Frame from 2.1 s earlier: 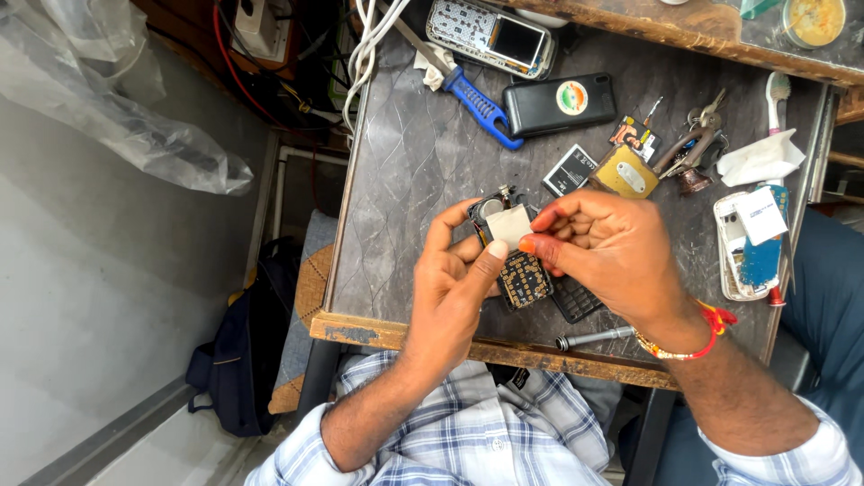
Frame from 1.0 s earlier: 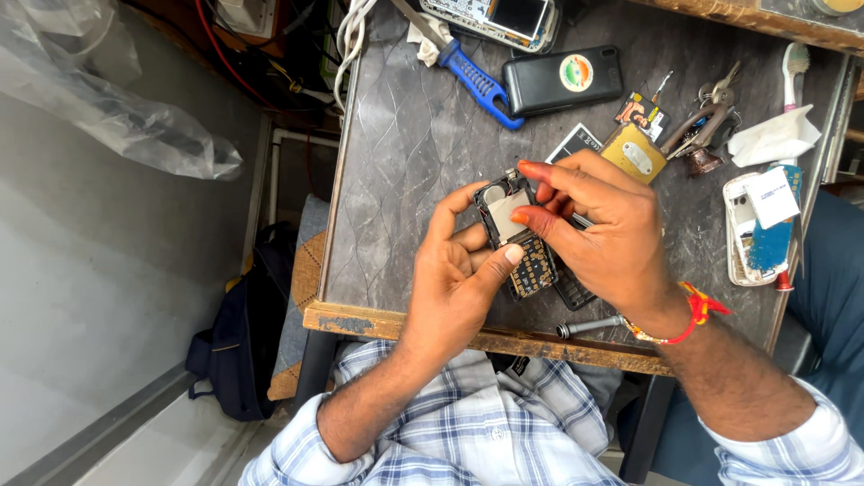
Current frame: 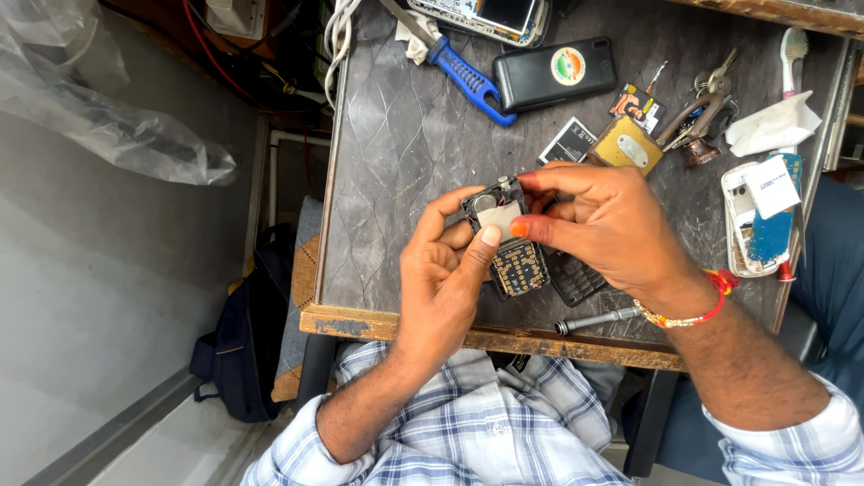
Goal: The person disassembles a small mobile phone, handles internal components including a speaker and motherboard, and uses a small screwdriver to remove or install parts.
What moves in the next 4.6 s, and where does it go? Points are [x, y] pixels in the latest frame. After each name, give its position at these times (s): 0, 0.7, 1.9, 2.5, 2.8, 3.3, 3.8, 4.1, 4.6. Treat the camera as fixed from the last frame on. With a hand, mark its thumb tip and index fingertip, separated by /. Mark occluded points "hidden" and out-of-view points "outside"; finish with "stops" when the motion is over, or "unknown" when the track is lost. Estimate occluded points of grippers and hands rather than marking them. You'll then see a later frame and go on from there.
opened black keypad phone with exposed circuit board: [506, 239] [515, 243] [472, 351] [548, 217] [605, 188] [636, 189] [625, 194] [622, 201] [629, 198]
left hand: [494, 231]/[484, 190] [500, 237]/[498, 196] [459, 351]/[448, 322] [542, 210]/[543, 177] [613, 172]/[618, 135] [643, 196]/[644, 141] [635, 190]/[638, 144] [641, 192]/[640, 148] [633, 206]/[636, 160]
right hand: [526, 225]/[513, 186] [538, 206]/[525, 189] [475, 331]/[469, 321] [574, 194]/[564, 175] [642, 173]/[639, 143] [657, 204]/[667, 161] [662, 195]/[661, 153] [658, 191]/[658, 152] [661, 201]/[656, 165]

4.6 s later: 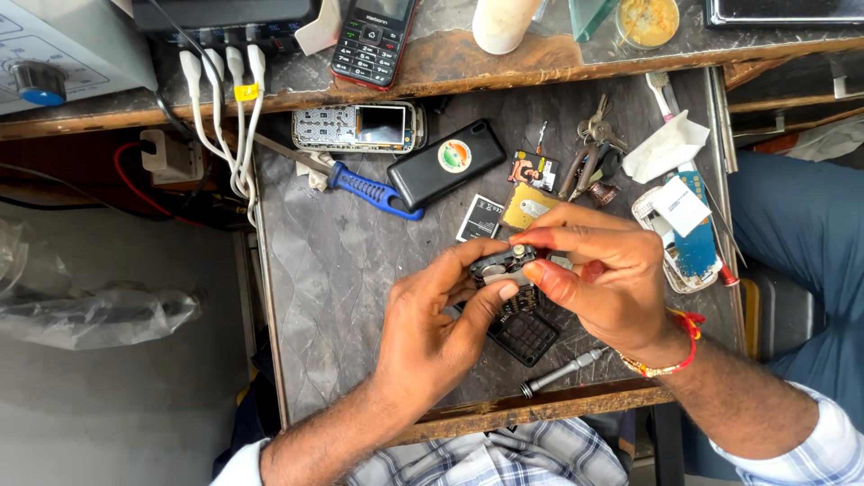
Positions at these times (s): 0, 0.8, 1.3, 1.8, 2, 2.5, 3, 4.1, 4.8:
opened black keypad phone with exposed circuit board: [509, 277] [504, 282] [509, 273] [493, 258] [496, 260] [501, 267] [507, 268] [503, 265] [501, 279]
left hand: [511, 286]/[501, 244] [502, 281]/[495, 240] [501, 281]/[489, 222] [480, 266]/[465, 206] [486, 271]/[473, 211] [479, 272]/[469, 212] [480, 276]/[472, 216] [482, 272]/[459, 202] [467, 278]/[467, 223]
right hand: [536, 271]/[524, 238] [524, 260]/[515, 230] [517, 246]/[515, 219] [524, 251]/[511, 215] [523, 250]/[517, 218] [529, 254]/[527, 218] [532, 259]/[536, 226] [524, 260]/[528, 215] [512, 286]/[545, 241]

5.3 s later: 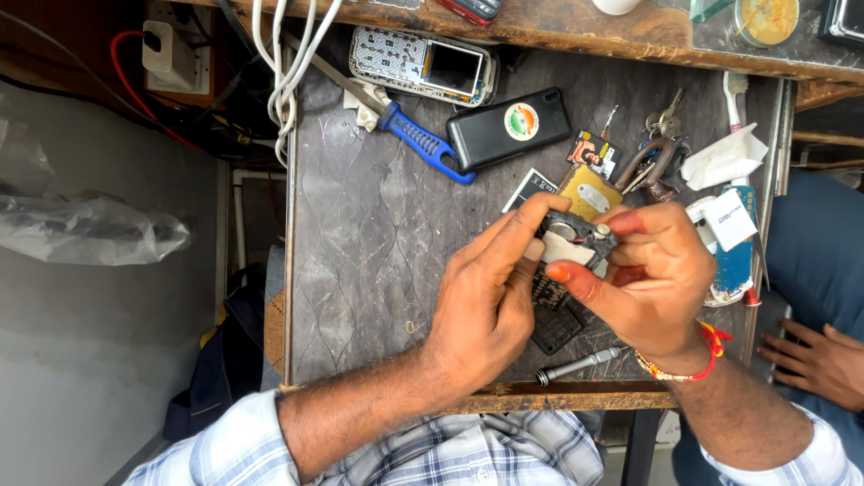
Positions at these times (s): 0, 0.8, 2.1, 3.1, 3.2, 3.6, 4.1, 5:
left hand: [532, 251]/[559, 197] [544, 242]/[547, 182] [559, 231]/[559, 186] [565, 232]/[574, 211] [565, 233]/[575, 212] [554, 244]/[572, 200] [550, 242]/[564, 204] [562, 243]/[566, 207]
right hand: [563, 272]/[614, 226] [589, 234]/[609, 199] [612, 224]/[617, 201] [595, 248]/[617, 217] [595, 249]/[616, 218] [604, 237]/[619, 209] [603, 237]/[615, 210] [595, 239]/[610, 211]

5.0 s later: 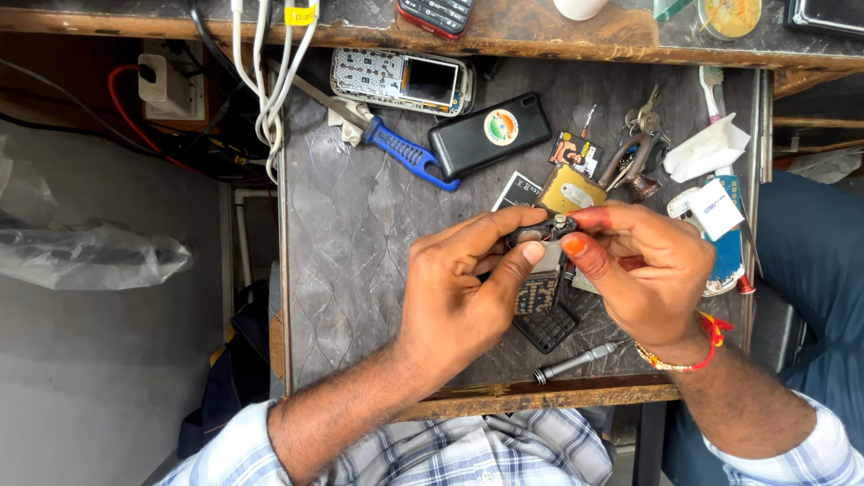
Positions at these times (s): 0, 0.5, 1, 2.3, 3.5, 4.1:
opened black keypad phone with exposed circuit board: [541, 261] [542, 261] [537, 263] [542, 263] [543, 268] [533, 239]
left hand: [537, 247]/[538, 213] [541, 247]/[539, 205] [534, 250]/[536, 218] [533, 251]/[539, 206] [535, 249]/[542, 214] [523, 224]/[513, 167]
right hand: [572, 242]/[584, 214] [576, 237]/[583, 212] [569, 243]/[579, 218] [573, 242]/[585, 214] [570, 238]/[580, 210] [557, 255]/[564, 199]

